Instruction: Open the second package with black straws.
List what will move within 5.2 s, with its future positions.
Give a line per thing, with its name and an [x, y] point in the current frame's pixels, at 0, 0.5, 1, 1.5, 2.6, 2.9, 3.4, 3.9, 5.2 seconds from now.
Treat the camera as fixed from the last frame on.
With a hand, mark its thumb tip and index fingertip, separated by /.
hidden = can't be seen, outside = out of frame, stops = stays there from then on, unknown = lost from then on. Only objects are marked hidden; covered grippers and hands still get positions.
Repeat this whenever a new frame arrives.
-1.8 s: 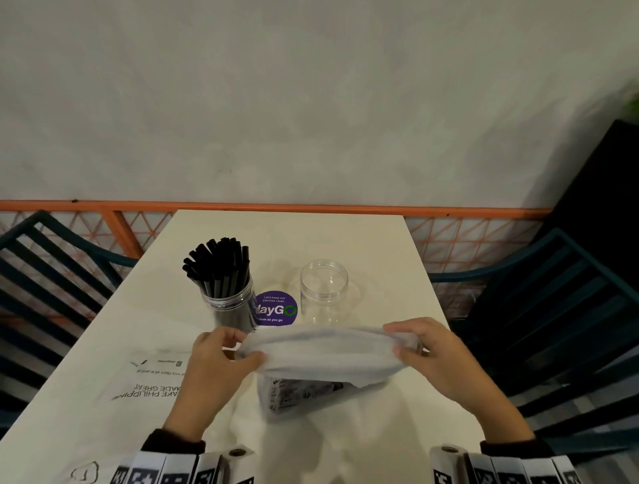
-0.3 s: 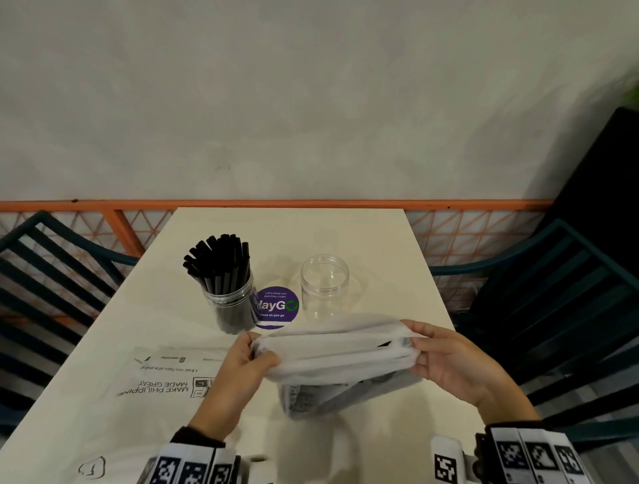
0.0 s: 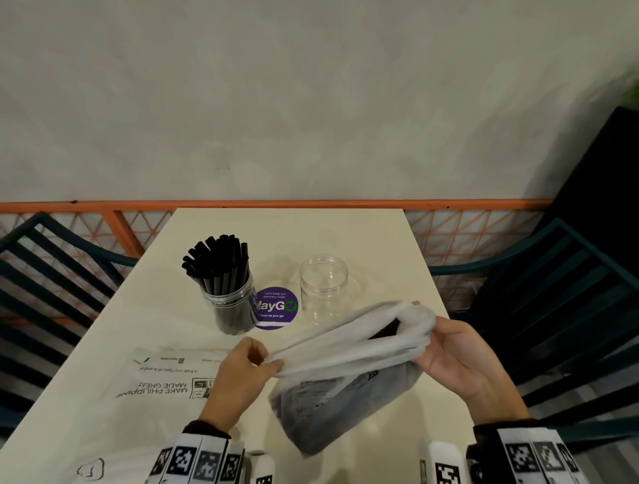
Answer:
translucent white plastic straw bag: [344, 374] [330, 374] [328, 378] [343, 385] [336, 377] [331, 386] [337, 376] [337, 385] [344, 370]
bundle of thin black straws: [344, 404] [332, 371] [331, 395] [341, 377] [336, 377] [332, 375] [335, 378] [339, 384] [326, 363]
left hand: [280, 359]/[267, 358] [281, 350]/[297, 343] [266, 361]/[258, 335] [289, 365]/[297, 377] [273, 366]/[257, 369] [277, 368]/[283, 379] [265, 361]/[268, 364] [279, 364]/[263, 351] [314, 366]/[326, 325]
right hand: [430, 328]/[405, 310] [380, 350]/[363, 350] [380, 363]/[381, 345] [384, 369]/[384, 364] [403, 355]/[416, 354] [391, 367]/[385, 371] [408, 377]/[403, 368] [390, 373]/[396, 393] [316, 379]/[316, 334]

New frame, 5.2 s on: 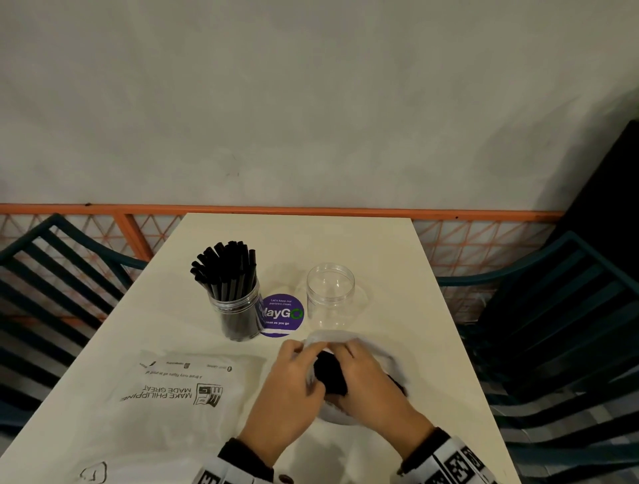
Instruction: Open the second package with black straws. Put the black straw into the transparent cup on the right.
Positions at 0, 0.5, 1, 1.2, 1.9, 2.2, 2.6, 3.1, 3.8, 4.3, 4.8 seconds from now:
translucent white plastic straw bag: [349, 381] [346, 369] [347, 372] [353, 380] [339, 379] [339, 378] [334, 379] [319, 384] [316, 400] [321, 393] [325, 376]
bundle of thin black straws: [332, 374] [341, 365] [343, 379] [347, 383] [362, 366] [363, 361] [363, 361] [346, 361] [343, 370] [325, 354] [324, 331]
left hand: [319, 377]/[332, 335] [293, 366]/[293, 320] [301, 347]/[297, 352] [317, 351]/[308, 358] [309, 365]/[296, 371] [305, 353]/[303, 345] [315, 366]/[312, 359] [295, 359]/[297, 325] [291, 375]/[291, 343] [288, 353]/[271, 334] [308, 352]/[279, 335]
right hand: [321, 390]/[322, 343] [358, 359]/[344, 345] [358, 367]/[355, 330] [346, 377]/[346, 345] [337, 380]/[340, 333] [337, 377]/[341, 338] [340, 376]/[349, 338] [333, 422]/[344, 341] [331, 445]/[343, 351] [331, 409]/[330, 357] [353, 373]/[345, 356]

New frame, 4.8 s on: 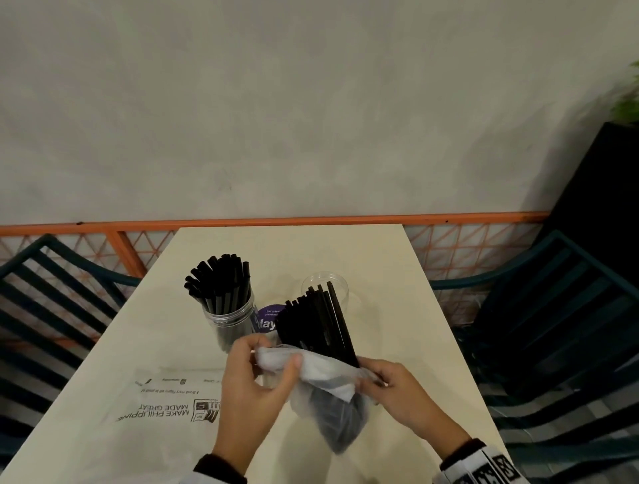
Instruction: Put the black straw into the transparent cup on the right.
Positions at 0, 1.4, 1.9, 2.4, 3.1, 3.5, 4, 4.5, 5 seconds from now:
translucent white plastic straw bag: [321, 384] [330, 378] [308, 379] [349, 399] [353, 412] [347, 382] [397, 254] [376, 230] [343, 227]
bundle of thin black straws: [319, 339] [323, 323] [309, 325] [328, 337] [336, 345] [340, 350] [358, 264] [343, 268] [331, 276]
left hand: [304, 361]/[275, 345] [332, 389]/[336, 373] [311, 386]/[320, 361] [316, 377]/[324, 349] [360, 337]/[356, 323] [341, 303]/[343, 287] [344, 301]/[300, 248] [346, 288]/[309, 266] [343, 297]/[311, 271]
right hand: [351, 380]/[342, 363] [346, 377]/[348, 367] [310, 404]/[328, 354] [355, 403]/[353, 379] [357, 408]/[353, 375] [372, 375]/[366, 355] [400, 256]/[397, 242] [382, 253]/[363, 237] [341, 262]/[331, 254]

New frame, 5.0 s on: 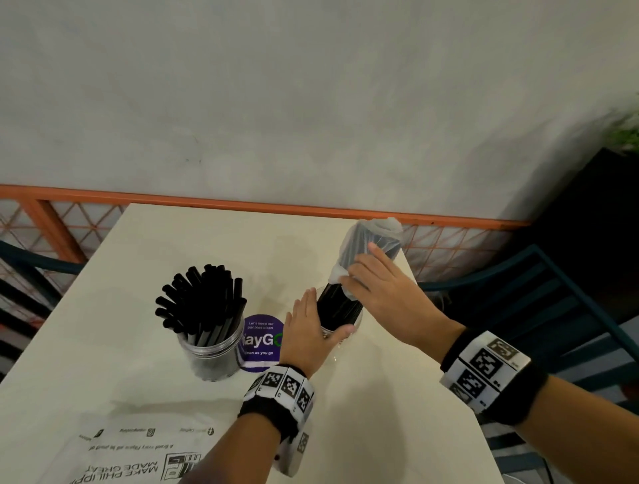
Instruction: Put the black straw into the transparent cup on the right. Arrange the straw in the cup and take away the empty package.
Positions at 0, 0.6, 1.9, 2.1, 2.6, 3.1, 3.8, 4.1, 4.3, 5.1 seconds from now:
translucent white plastic straw bag: [366, 247] [344, 253] [239, 394] [209, 418] [191, 413] [180, 403] [178, 437] [178, 457] [170, 463] [100, 446]
left hand: [356, 326]/[312, 287] [322, 276]/[322, 265] outside outside outside outside outside outside/[76, 475] outside/[80, 474] [295, 431]/[269, 370]
right hand: [363, 290]/[348, 277] [388, 292]/[383, 278] [293, 438]/[273, 399] [238, 463]/[234, 451] outside/[183, 451] outside outside outside outside/[139, 476] [363, 365]/[374, 347]

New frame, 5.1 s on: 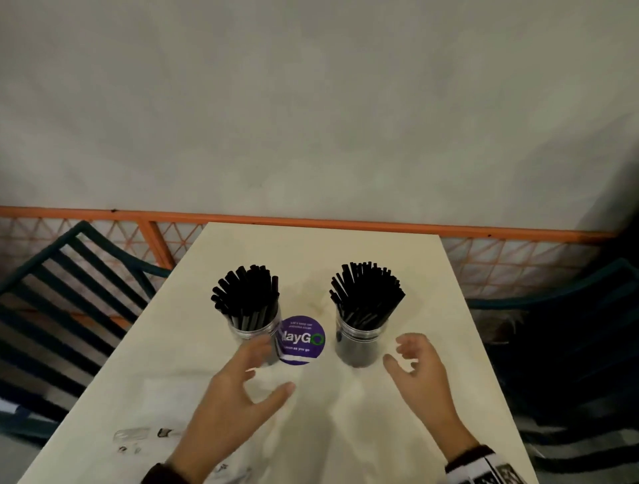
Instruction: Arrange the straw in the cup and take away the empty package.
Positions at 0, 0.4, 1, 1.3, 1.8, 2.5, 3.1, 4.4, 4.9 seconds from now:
bundle of thin black straws: [364, 299] [365, 298] [363, 310] [365, 302] [365, 302] [362, 308] [365, 303] [365, 312] [365, 312]
left hand: [299, 393]/[282, 340] [376, 336]/[337, 284] [376, 337]/[352, 278] [382, 320]/[363, 281] [384, 320]/[365, 279] [372, 340]/[349, 277] [380, 317]/[361, 279] [255, 328]/[209, 292] [263, 315]/[242, 264]
right hand: [382, 361]/[392, 343] [365, 338]/[386, 275] [344, 341]/[373, 278] [346, 312]/[358, 279] [345, 309]/[360, 273] [346, 332]/[385, 276] [344, 313]/[359, 277] [255, 343]/[287, 291] [231, 317]/[257, 273]

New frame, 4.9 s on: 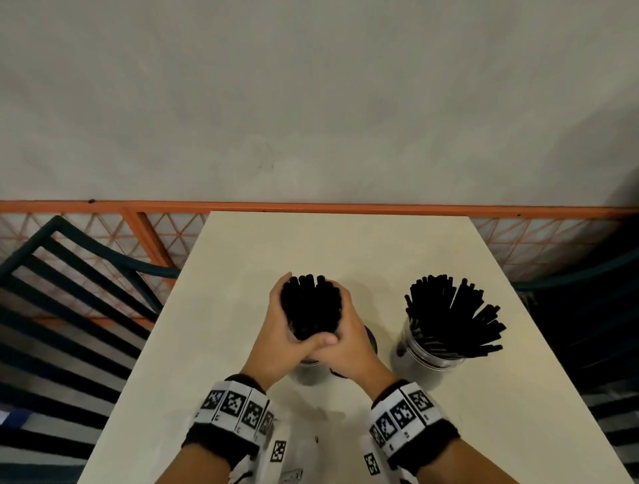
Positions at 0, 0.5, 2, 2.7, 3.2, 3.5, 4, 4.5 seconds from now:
translucent white plastic straw bag: [300, 449] [300, 449] outside outside outside outside outside outside
left hand: [338, 339]/[295, 272] [335, 342]/[305, 278] outside/[166, 479] outside outside outside outside outside
right hand: [293, 341]/[318, 283] [287, 339]/[308, 277] outside/[308, 456] outside outside outside outside outside

